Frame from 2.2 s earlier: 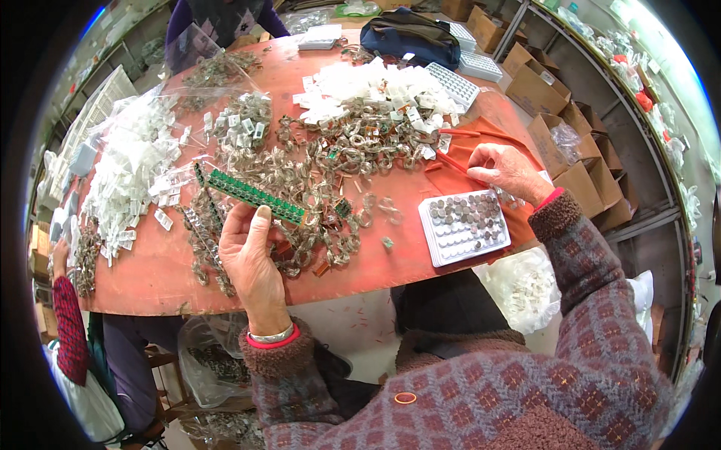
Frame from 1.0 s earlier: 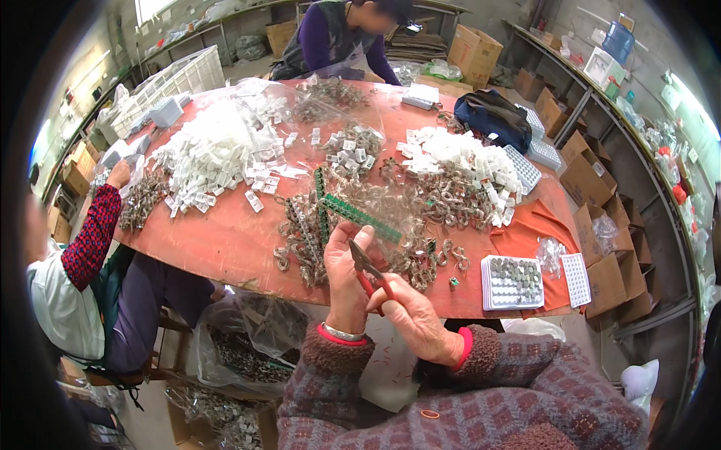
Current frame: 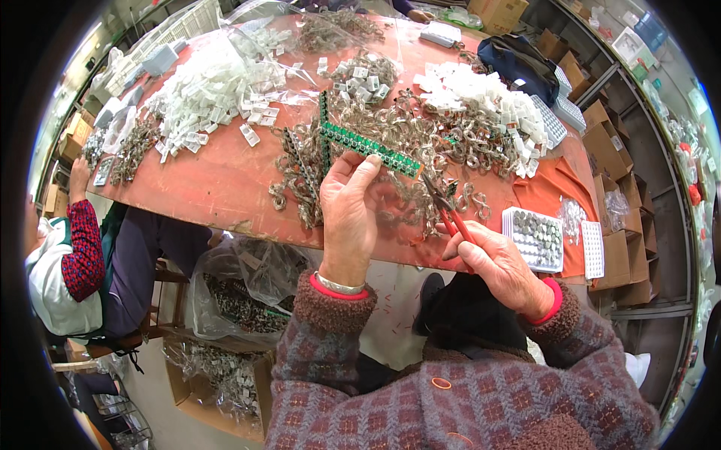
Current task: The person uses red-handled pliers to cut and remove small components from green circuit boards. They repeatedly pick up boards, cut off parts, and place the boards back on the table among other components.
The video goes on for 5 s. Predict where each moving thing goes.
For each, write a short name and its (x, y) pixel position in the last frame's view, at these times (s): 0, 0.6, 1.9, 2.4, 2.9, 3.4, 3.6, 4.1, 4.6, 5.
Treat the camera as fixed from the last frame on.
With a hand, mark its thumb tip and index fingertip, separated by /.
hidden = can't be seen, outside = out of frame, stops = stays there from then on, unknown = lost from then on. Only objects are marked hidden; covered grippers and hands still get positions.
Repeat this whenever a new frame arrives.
red-handled pliers: (445, 209) (442, 212) (458, 214) (448, 251) (527, 154) (528, 150) (529, 151) (535, 154) stops
green circuit board strip with wires: (371, 148) (371, 149) (377, 152) (385, 153) (385, 156) (390, 157) (392, 156) (394, 159) (396, 160) (405, 166)
left hand: (371, 157)/(368, 156) (371, 159)/(367, 157) (378, 161)/(377, 159) (385, 160)/(383, 156) (385, 163)/(382, 159) (391, 165)/(387, 161) (394, 164)/(389, 159) (402, 169)/(397, 154) (408, 171)/(402, 157) (395, 163)/(391, 152)
right hand: (460, 245)/(448, 252) (458, 244)/(442, 256) (480, 243)/(459, 260) (469, 275)/(460, 286) (533, 183)/(533, 178) (530, 162)/(536, 152) (518, 156)/(521, 149) (446, 176)/(444, 177) (444, 172)/(444, 176) (455, 161)/(459, 161)

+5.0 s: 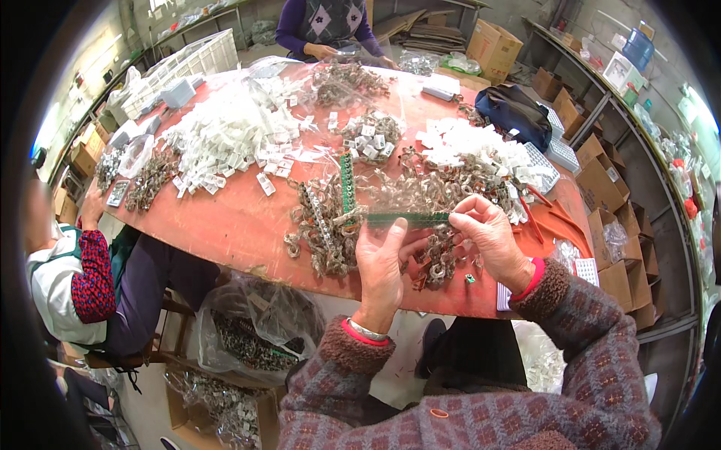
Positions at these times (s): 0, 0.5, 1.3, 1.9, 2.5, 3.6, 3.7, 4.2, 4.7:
green circuit board strip with wires: (408, 220) (429, 213) (422, 212) (419, 215) (417, 214) (413, 216) (410, 216) (407, 223) (393, 219)
right hand: (453, 215)/(456, 215) (469, 200)/(469, 203) (466, 205)/(463, 205) (464, 205)/(461, 206) (462, 206)/(462, 210) (449, 211)/(452, 213) (442, 211)/(445, 215) (443, 217)/(442, 223) (452, 208)/(454, 210)

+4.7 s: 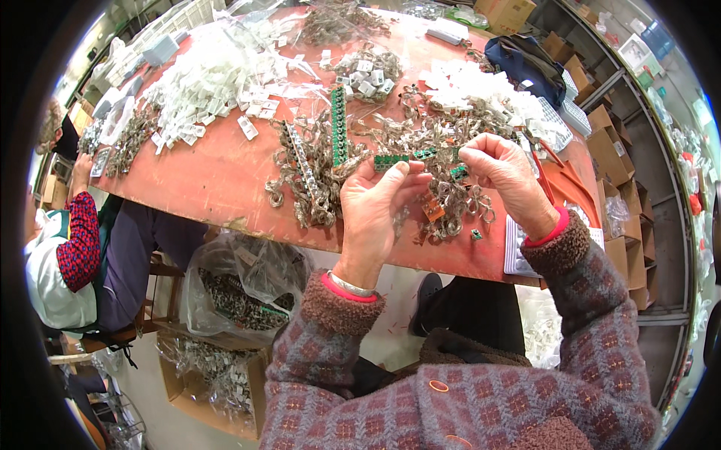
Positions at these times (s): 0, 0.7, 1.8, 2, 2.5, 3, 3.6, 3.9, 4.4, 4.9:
green circuit board strip with wires: (392, 162) (411, 164) (428, 170) (427, 169) (428, 169) (435, 171) (431, 170) hidden hidden hidden
green circuit board strip with orange ends and wires: (428, 223) (428, 223) (428, 223) (428, 223) (428, 223) (428, 223) (428, 223) (428, 223) (414, 152) (443, 134)
left hand: (403, 163)/(408, 157) (410, 167)/(416, 161) (426, 173)/(432, 172) (428, 172)/(433, 172) (425, 171)/(430, 175) (422, 174)/(422, 172) (424, 171)/(426, 163) (395, 154)/(394, 141) (379, 151)/(371, 130) (409, 161)/(405, 148)
right hand: (461, 154)/(463, 157) (434, 168)/(440, 163) (451, 169)/(448, 173) (448, 167)/(452, 165) (438, 170)/(438, 169) (445, 164)/(445, 161) (442, 165)/(438, 166) (444, 204)/(444, 193) (460, 166)/(455, 154) (503, 145)/(490, 138)

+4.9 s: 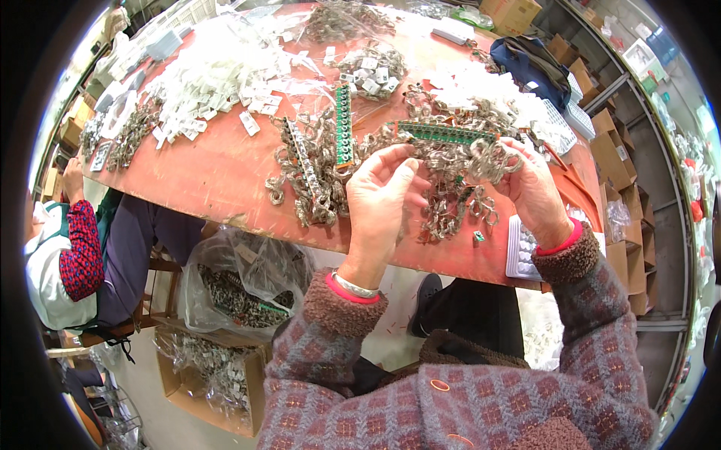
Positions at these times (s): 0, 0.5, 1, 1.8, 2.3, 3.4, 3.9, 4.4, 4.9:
red-handled pliers: (544, 151) (544, 151) (544, 151) (545, 158) (562, 135) (449, 178) (455, 179) (488, 215) (482, 232)
green circuit board strip with orange ends and wires: (447, 134) (456, 133) (429, 151) (422, 161) (420, 162) (409, 160) stops
left hand: (412, 161)/(408, 147) (425, 167)/(426, 166) (412, 160)/(413, 158) (409, 163)/(401, 164) (408, 163)/(400, 170) (402, 160)/(394, 161) (416, 160)/(406, 155) (410, 155)/(397, 155) (407, 155)/(397, 152)
right hand: (507, 146)/(495, 140) (509, 149)/(498, 142) (478, 177)/(470, 172) (547, 180)/(550, 175) (577, 152)/(576, 160) (470, 218)/(458, 210) (466, 218)/(452, 217) (509, 263)/(494, 246) (502, 275)/(493, 258)

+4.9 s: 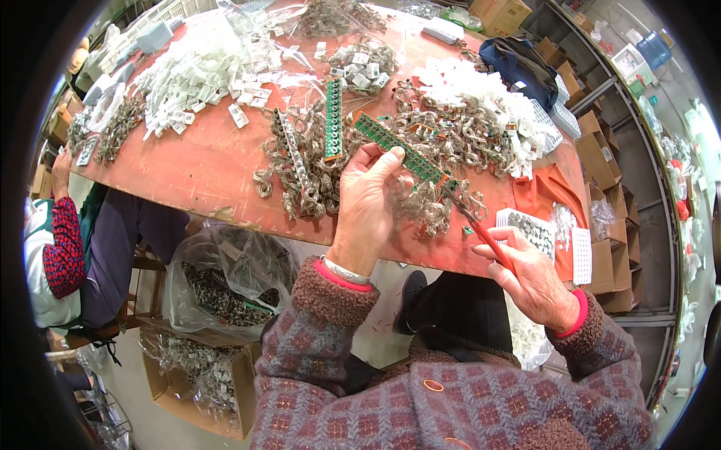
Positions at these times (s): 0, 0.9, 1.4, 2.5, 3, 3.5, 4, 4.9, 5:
red-handled pliers: (473, 223) (475, 223) (476, 228) (498, 160) (484, 140) (488, 144) (522, 152) (522, 163) (522, 163)
green circuit board strip with orange ends and wires: (402, 150) (403, 151) (409, 155) (424, 164) (427, 171) (426, 174) (421, 168) (420, 151) (424, 152)
left hand: (397, 149)/(387, 145) (397, 147)/(385, 148) (400, 149)/(388, 151) (423, 169)/(423, 146) (424, 176)/(433, 158) (425, 181)/(431, 160) (415, 164)/(412, 157) (412, 157)/(413, 149) (412, 157)/(414, 148)
right hand: (491, 268)/(482, 251) (493, 264)/(483, 250) (495, 268)/(487, 254) (520, 206)/(503, 201) (519, 174)/(514, 172) (525, 171)/(521, 185) (536, 180)/(525, 183) (458, 190)/(461, 177) (462, 187)/(462, 178)

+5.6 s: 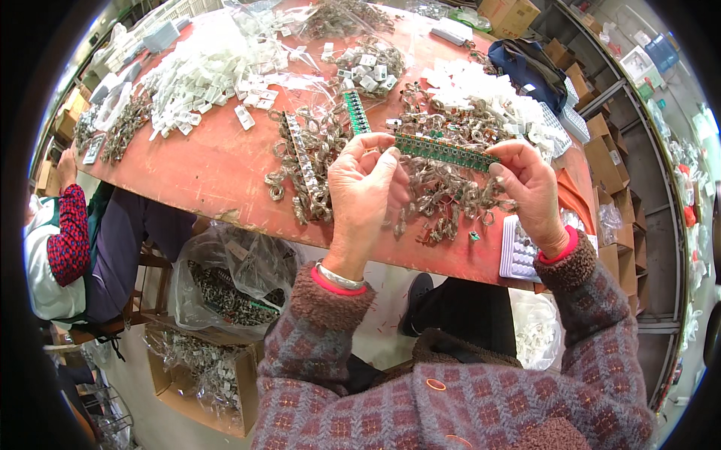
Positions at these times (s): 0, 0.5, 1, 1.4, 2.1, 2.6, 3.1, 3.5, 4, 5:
green circuit board strip with orange ends and wires: (446, 153) (449, 141) (453, 146) (443, 154) (461, 158) (438, 162) (443, 163) (444, 169) stops
left hand: (395, 150)/(395, 140) (398, 151)/(402, 143) (408, 164)/(412, 153) (395, 156)/(398, 154) (423, 167)/(428, 166) (405, 169)/(408, 166) (403, 171)/(403, 166) (411, 175)/(414, 171) stops
right hand: (495, 165)/(490, 153) (522, 142)/(504, 132) (499, 129)/(497, 140) (497, 131)/(488, 145) (506, 147)/(502, 154) (495, 154)/(487, 147) (491, 159)/(479, 161) (487, 167)/(485, 166) (483, 169)/(477, 167) (481, 172)/(476, 169)

